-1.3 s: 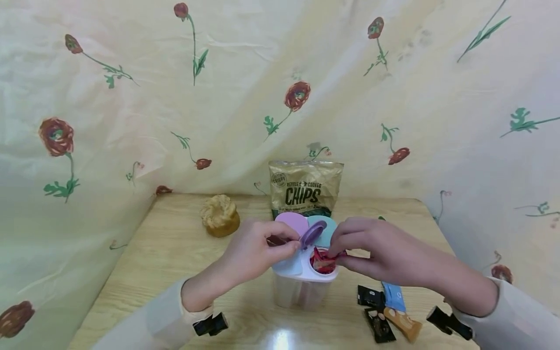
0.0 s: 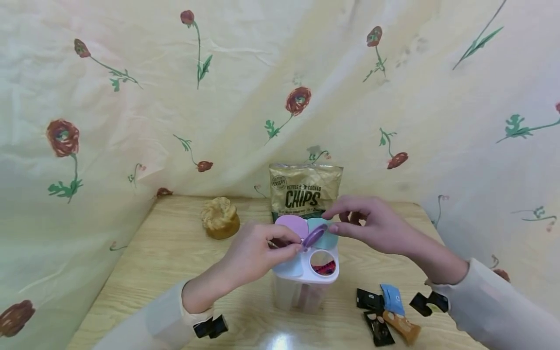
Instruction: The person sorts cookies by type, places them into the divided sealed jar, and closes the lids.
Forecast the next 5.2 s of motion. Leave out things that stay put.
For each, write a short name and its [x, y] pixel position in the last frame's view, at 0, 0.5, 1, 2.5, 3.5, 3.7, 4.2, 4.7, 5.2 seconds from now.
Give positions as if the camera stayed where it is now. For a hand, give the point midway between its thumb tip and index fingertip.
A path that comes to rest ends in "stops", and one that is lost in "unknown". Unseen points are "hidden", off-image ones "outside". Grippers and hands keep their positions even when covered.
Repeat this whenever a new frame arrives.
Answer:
left hand: [310, 247] [300, 234] [286, 228] [288, 232] [280, 223] [279, 221] [280, 230] [276, 234] [266, 247]
right hand: [337, 226] [336, 232] [348, 255] [333, 267] [360, 272] [356, 291] [346, 307] [348, 300] [346, 284]

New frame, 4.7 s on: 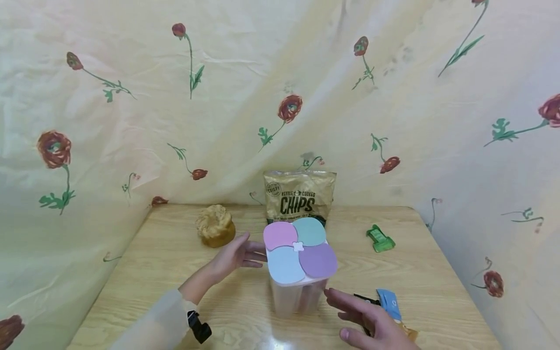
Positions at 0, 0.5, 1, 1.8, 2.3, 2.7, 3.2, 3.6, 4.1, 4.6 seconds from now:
left hand: [271, 240] [260, 254] [261, 274] [270, 272] [283, 238] [288, 243] [288, 242] [288, 243] stops
right hand: [342, 306] [341, 289] [338, 275] [331, 267] [330, 268] [337, 260] [338, 259] [332, 271] stops

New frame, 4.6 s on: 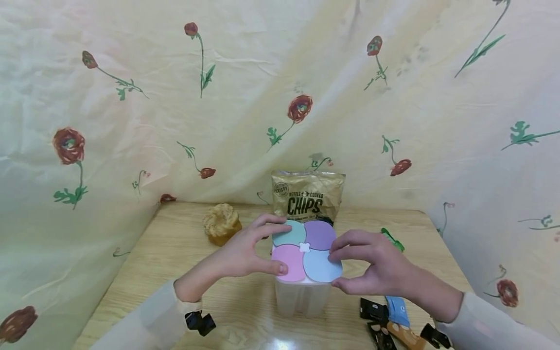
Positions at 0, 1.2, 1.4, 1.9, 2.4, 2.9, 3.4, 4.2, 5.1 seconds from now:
left hand: [298, 248] [300, 243] [303, 238] [315, 251] [317, 258] stops
right hand: [340, 273] [336, 241] [335, 239] [332, 236] [336, 237] [367, 248] [375, 270] [375, 292] [372, 303]

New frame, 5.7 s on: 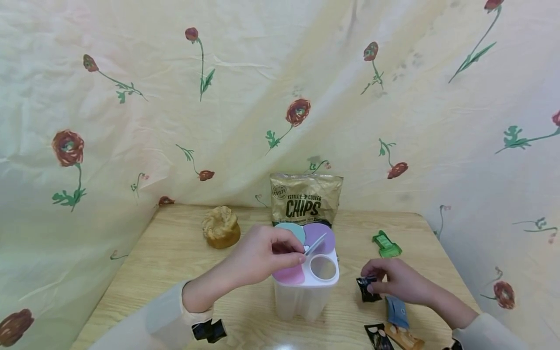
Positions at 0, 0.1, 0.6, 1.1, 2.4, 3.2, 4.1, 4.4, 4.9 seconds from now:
small black cookie packet: [368, 289] [367, 279] [358, 251] [329, 257] [325, 270] hidden hidden hidden hidden
right hand: [374, 283] [374, 276] [375, 250] [347, 258] [353, 262] [343, 272] [408, 285] [408, 295] [404, 307]

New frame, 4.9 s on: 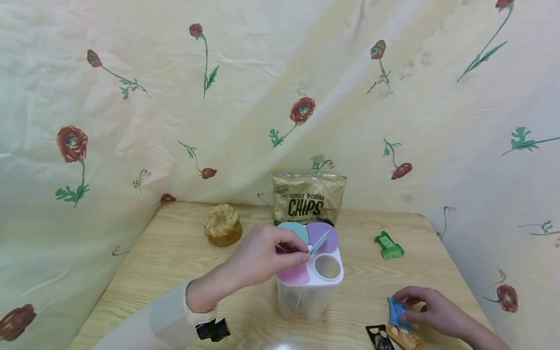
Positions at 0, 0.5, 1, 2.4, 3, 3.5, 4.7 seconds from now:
blue cookie packet: [399, 312] [401, 312] [402, 307] [338, 256] [325, 265] [316, 271] hidden
right hand: [406, 308] [408, 308] [407, 305] [357, 250] [338, 262] [329, 271] [387, 298]

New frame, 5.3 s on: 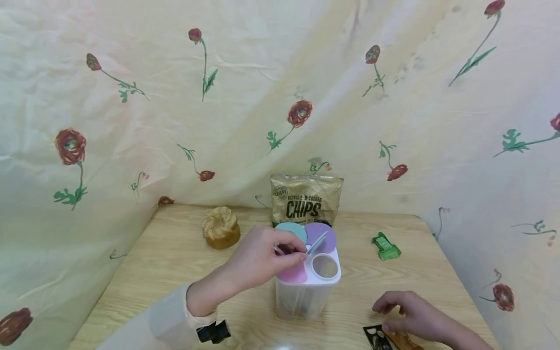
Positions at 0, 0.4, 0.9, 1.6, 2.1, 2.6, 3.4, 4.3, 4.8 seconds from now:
black cookie packet with nut picture: [378, 338] [378, 338] [377, 337] [371, 332] [373, 332] [369, 296] [352, 254] [325, 266] hidden
right hand: [388, 319] [388, 327] [386, 327] [378, 321] [379, 324] [376, 291] [368, 254] [335, 267] [336, 267]

